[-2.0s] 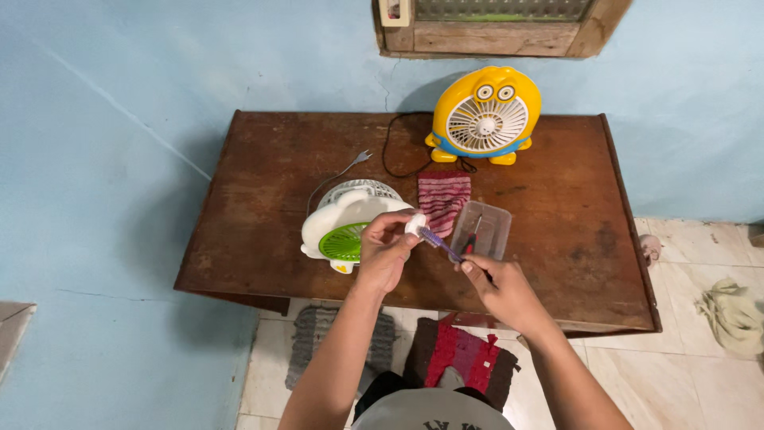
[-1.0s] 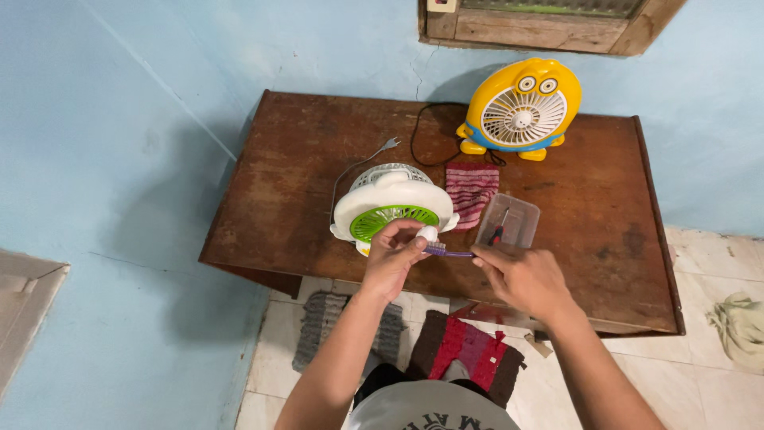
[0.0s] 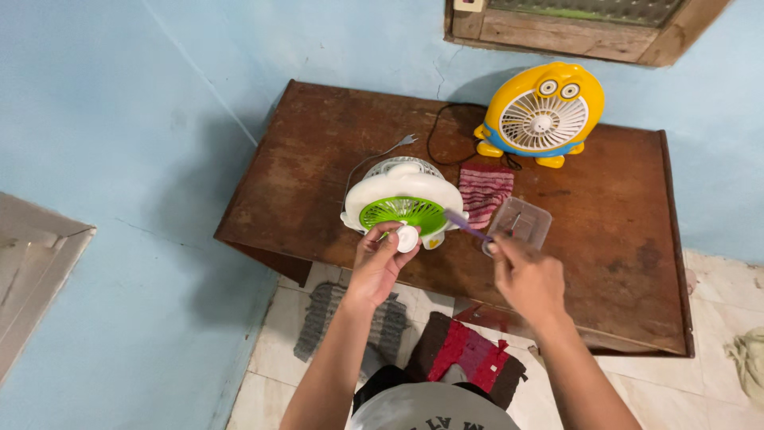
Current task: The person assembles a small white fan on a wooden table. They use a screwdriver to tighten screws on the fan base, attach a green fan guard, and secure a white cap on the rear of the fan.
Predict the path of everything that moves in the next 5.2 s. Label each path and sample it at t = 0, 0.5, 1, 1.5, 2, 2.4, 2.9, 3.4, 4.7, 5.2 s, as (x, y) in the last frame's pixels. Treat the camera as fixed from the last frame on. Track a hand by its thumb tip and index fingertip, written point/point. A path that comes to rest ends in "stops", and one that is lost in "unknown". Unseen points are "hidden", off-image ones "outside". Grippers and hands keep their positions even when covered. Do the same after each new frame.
small round white fan cap: (406, 239) (429, 246) (440, 248) (432, 247) (439, 252) (439, 251) (427, 251) (429, 255) (446, 286) (429, 327)
purple toothbrush: (477, 234) (474, 246) (472, 262) (473, 269) (469, 270) (458, 281) (463, 270) (464, 270) (472, 294) (495, 323)
left hand: (394, 235)/(400, 228) (412, 238)/(426, 233) (426, 252)/(430, 239) (427, 255)/(423, 239) (430, 260)/(428, 244) (444, 265)/(435, 247) (419, 251)/(420, 242) (419, 254)/(421, 246) (432, 287)/(436, 276) (413, 329)/(418, 312)
right hand: (493, 244)/(494, 235) (489, 256)/(490, 244) (490, 274)/(491, 263) (491, 281)/(484, 278) (486, 281)/(482, 272) (472, 288)/(463, 295) (477, 284)/(471, 280) (479, 282)/(474, 276) (486, 303)/(484, 291) (510, 339)/(506, 326)

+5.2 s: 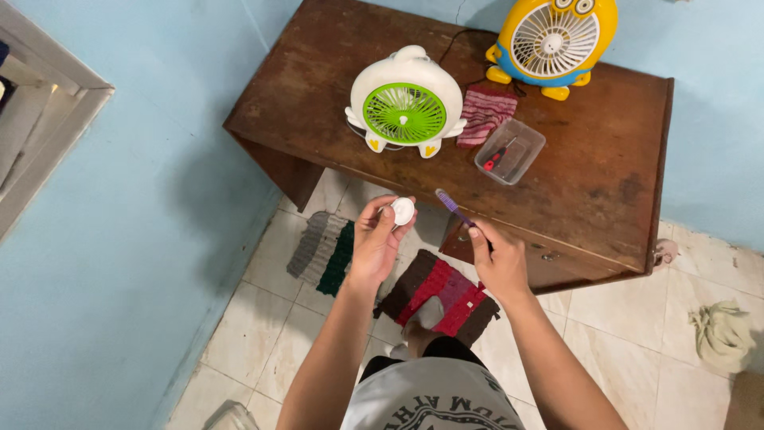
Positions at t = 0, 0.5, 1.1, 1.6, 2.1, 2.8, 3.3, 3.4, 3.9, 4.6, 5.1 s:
small round white fan cap: (402, 211) (406, 245) (401, 255) (407, 259) (391, 262) (381, 259) (379, 240) (390, 235) (484, 189) (498, 170) (449, 163)
purple toothbrush: (462, 216) (432, 265) (441, 277) (430, 282) (431, 273) (414, 282) (473, 259) (495, 241) (506, 198) (500, 198) (500, 198)
left hand: (388, 209)/(396, 199) (390, 245)/(397, 234) (389, 253)/(397, 242) (391, 257)/(397, 246) (382, 260)/(385, 251) (370, 260)/(372, 249) (364, 241)/(369, 232) (373, 232)/(384, 224) (469, 181)/(481, 176) (506, 177)/(503, 159) (443, 169)/(443, 158)
right hand: (473, 229)/(472, 221) (443, 278)/(442, 267) (451, 287)/(447, 279) (443, 291)/(444, 281) (444, 283)/(446, 272) (428, 295)/(427, 288) (484, 275)/(485, 267) (502, 256)/(503, 244) (507, 204)/(506, 197) (506, 173)/(497, 166) (443, 176)/(444, 161)

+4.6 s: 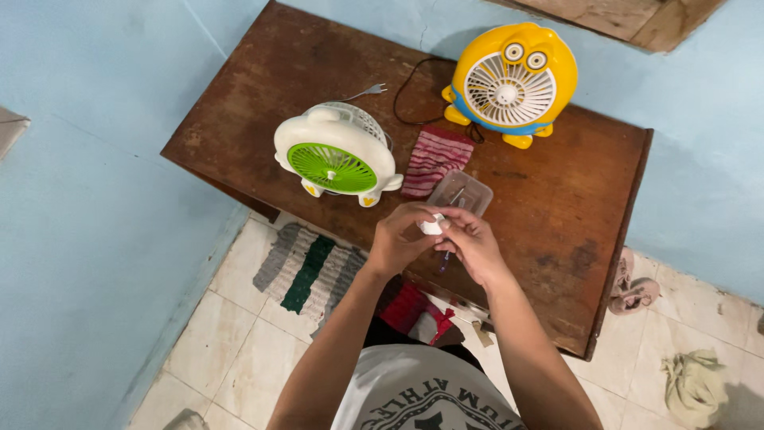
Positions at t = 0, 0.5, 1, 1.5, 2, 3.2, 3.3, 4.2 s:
small round white fan cap: (432, 225) (382, 210) (341, 182) (337, 186) (336, 185) (334, 179) (335, 177) (332, 184)
left hand: (435, 238)/(430, 220) (369, 221)/(368, 210) (294, 169)/(295, 162) (285, 168)/(287, 162) (325, 181)/(333, 187) (325, 176)/(321, 180) stops
right hand: (445, 225)/(438, 215) (379, 221)/(385, 201) (331, 188)/(348, 183) (330, 184)/(347, 188) (347, 186)/(341, 187) (327, 178)/(339, 183) stops

